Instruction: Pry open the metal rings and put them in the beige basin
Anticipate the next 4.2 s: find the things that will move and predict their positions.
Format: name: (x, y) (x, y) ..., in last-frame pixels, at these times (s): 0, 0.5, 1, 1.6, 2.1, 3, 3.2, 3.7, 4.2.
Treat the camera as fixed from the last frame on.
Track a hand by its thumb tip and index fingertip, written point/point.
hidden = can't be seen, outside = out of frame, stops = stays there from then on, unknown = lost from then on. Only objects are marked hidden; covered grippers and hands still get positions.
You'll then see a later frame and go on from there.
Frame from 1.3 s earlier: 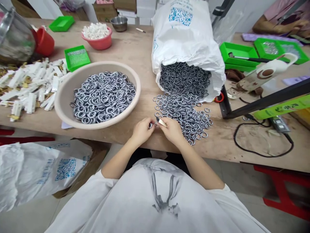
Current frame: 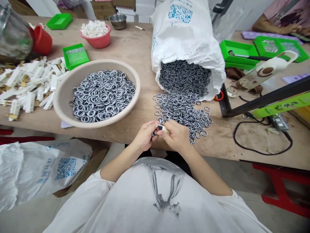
small white-handled blade tool: (162, 128) (162, 128) (154, 112) (165, 122) (163, 123) (171, 114) (160, 115) (164, 114) (189, 118)
bunch of silver metal rings: (155, 132) (154, 132) (147, 132) (158, 128) (155, 127) (152, 136) (148, 131) hidden hidden
left hand: (162, 122)/(156, 128) (162, 127)/(156, 131) (151, 126)/(153, 123) (162, 118)/(159, 124) (159, 116)/(157, 125) (159, 125)/(155, 134) (153, 122)/(154, 126) (151, 119)/(147, 126) (154, 115)/(151, 110)
right hand: (158, 131)/(164, 133) (158, 127)/(165, 134) (157, 113)/(157, 111) (158, 123)/(158, 118) (161, 124)/(162, 128) (168, 113)/(171, 120) (157, 119)/(161, 116) (158, 118)/(159, 117) (181, 117)/(182, 117)

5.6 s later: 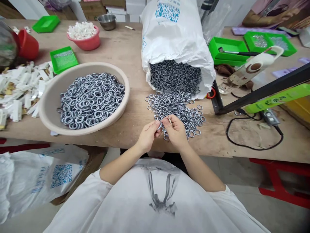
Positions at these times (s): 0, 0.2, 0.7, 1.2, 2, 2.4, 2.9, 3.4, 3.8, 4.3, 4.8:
small white-handled blade tool: (170, 121) (161, 129) (168, 118) (159, 115) (167, 122) (169, 122) (159, 127) (164, 122) (153, 127) (159, 127) (156, 131)
bunch of silver metal rings: (159, 126) (157, 126) (161, 135) (144, 128) (156, 127) (159, 126) (153, 130) (156, 133) (132, 129) (151, 129) (150, 133)
left hand: (163, 121)/(158, 130) (159, 120)/(155, 128) (162, 127)/(158, 139) (145, 124)/(147, 124) (159, 123)/(159, 128) (162, 124)/(158, 132) (157, 124)/(152, 130) (161, 130)/(155, 136) (136, 124)/(137, 119) (153, 125)/(152, 132) (154, 124)/(149, 133)
right hand: (163, 121)/(162, 126) (157, 130)/(161, 132) (165, 118)/(168, 128) (158, 117)/(161, 117) (158, 123)/(158, 126) (160, 123)/(158, 120) (157, 129)/(160, 133) (161, 122)/(165, 131) (152, 131)/(154, 126) (151, 128)/(152, 125) (152, 134)/(158, 136)

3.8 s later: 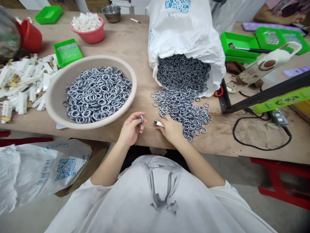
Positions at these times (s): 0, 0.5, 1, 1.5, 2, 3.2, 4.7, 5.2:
small white-handled blade tool: (158, 124) (167, 124) (163, 127) (169, 110) (168, 113) (161, 126) (165, 124) (168, 112)
bunch of silver metal rings: (139, 124) (159, 125) (158, 129) (155, 128) (148, 130) (156, 130) (158, 130) (151, 132)
left hand: (143, 120)/(143, 115) (162, 121)/(159, 129) (163, 119)/(156, 129) (159, 122)/(153, 132) (152, 119)/(155, 124) (162, 121)/(156, 130) (161, 119)/(157, 128) (156, 124)/(150, 133)
right hand: (157, 128)/(159, 123) (158, 124)/(159, 121) (160, 130)/(165, 133) (164, 112)/(169, 121) (160, 113)/(160, 119) (158, 127)/(165, 134) (162, 125)/(165, 131) (162, 113)/(166, 115)

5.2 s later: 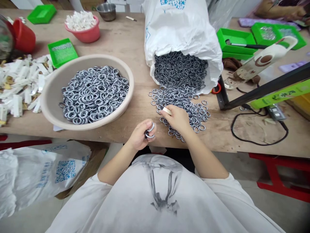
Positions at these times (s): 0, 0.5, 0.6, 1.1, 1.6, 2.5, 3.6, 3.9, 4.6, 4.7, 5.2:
small white-handled blade tool: (166, 110) (166, 107) (170, 107) (172, 117) (167, 122) (159, 106) (162, 116) (158, 108) (168, 116) (168, 116) (162, 125)
bunch of silver metal rings: (149, 131) (137, 125) (127, 108) hidden hidden hidden hidden hidden hidden hidden hidden
bunch of silver metal rings: hidden hidden hidden (162, 117) (162, 122) (148, 125) (157, 126) (149, 125) (157, 126) stops
left hand: (154, 123)/(149, 132) (138, 113)/(135, 123) (126, 99)/(125, 108) (166, 112)/(164, 122) (164, 116)/(159, 128) (152, 122)/(152, 122) (161, 120)/(155, 132) (150, 120)/(154, 122) (158, 116)/(162, 125) (160, 118)/(162, 128) (160, 120)/(155, 126)
right hand: (161, 111)/(164, 113) (161, 108)/(163, 112) (163, 109)/(164, 112) (164, 117)/(164, 117) (164, 123)/(167, 128) (160, 107)/(161, 107) (161, 116)/(165, 125) (157, 111)/(161, 109) (162, 116)/(162, 122) (161, 116)/(161, 121) (160, 126)/(164, 130)

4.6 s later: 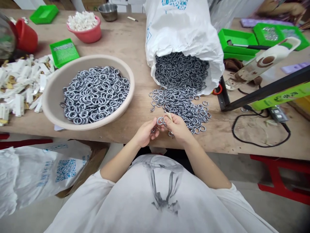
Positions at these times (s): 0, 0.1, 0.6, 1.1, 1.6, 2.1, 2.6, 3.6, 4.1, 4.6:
small white-handled blade tool: (168, 116) (168, 117) (162, 125) (159, 112) (145, 116) (158, 97) (164, 118) (158, 102) (158, 111) (162, 124)
bunch of silver metal rings: (157, 126) (157, 127) (156, 128) (153, 128) (143, 125) (142, 123) (157, 128) (153, 127) (148, 124) (156, 127)
left hand: (158, 117)/(162, 126) (161, 119)/(162, 129) (160, 121)/(156, 127) (156, 125)/(156, 133) (139, 113)/(146, 117) (145, 110)/(147, 117) (163, 118)/(163, 123) (155, 124)/(154, 129) (148, 112)/(151, 119) (159, 118)/(154, 127)
right hand: (162, 117)/(163, 123) (162, 117)/(161, 122) (160, 127)/(164, 131) (155, 114)/(158, 114) (142, 117)/(146, 119) (153, 101)/(152, 103) (159, 121)/(157, 120) (154, 106)/(158, 104) (150, 111)/(151, 117) (160, 125)/(163, 130)

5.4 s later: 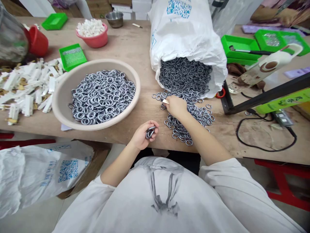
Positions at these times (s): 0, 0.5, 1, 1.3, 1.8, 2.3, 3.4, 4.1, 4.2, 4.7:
small white-handled blade tool: (165, 102) (170, 120) (174, 124) (168, 129) (166, 130) (162, 104) (171, 115) (175, 115) (169, 123) (161, 125)
bunch of silver metal rings: (150, 132) (163, 129) (162, 136) (159, 133) (158, 134) (148, 129) (163, 120) (160, 130) (159, 130) (155, 131)
left hand: (155, 125)/(157, 126) (168, 120)/(166, 126) (169, 125)/(166, 131) (165, 123)/(161, 131) (165, 126)/(159, 131) (153, 122)/(152, 127) (167, 117)/(166, 117) (165, 120)/(161, 131) (164, 120)/(160, 130) (161, 123)/(157, 132)
right hand: (166, 103)/(167, 103) (163, 122)/(163, 123) (166, 126)/(162, 125) (165, 132)/(168, 133) (163, 131)/(167, 138) (161, 108)/(164, 104) (164, 115)/(166, 120) (169, 118)/(168, 124) (167, 124)/(168, 128) (159, 123)/(166, 131)

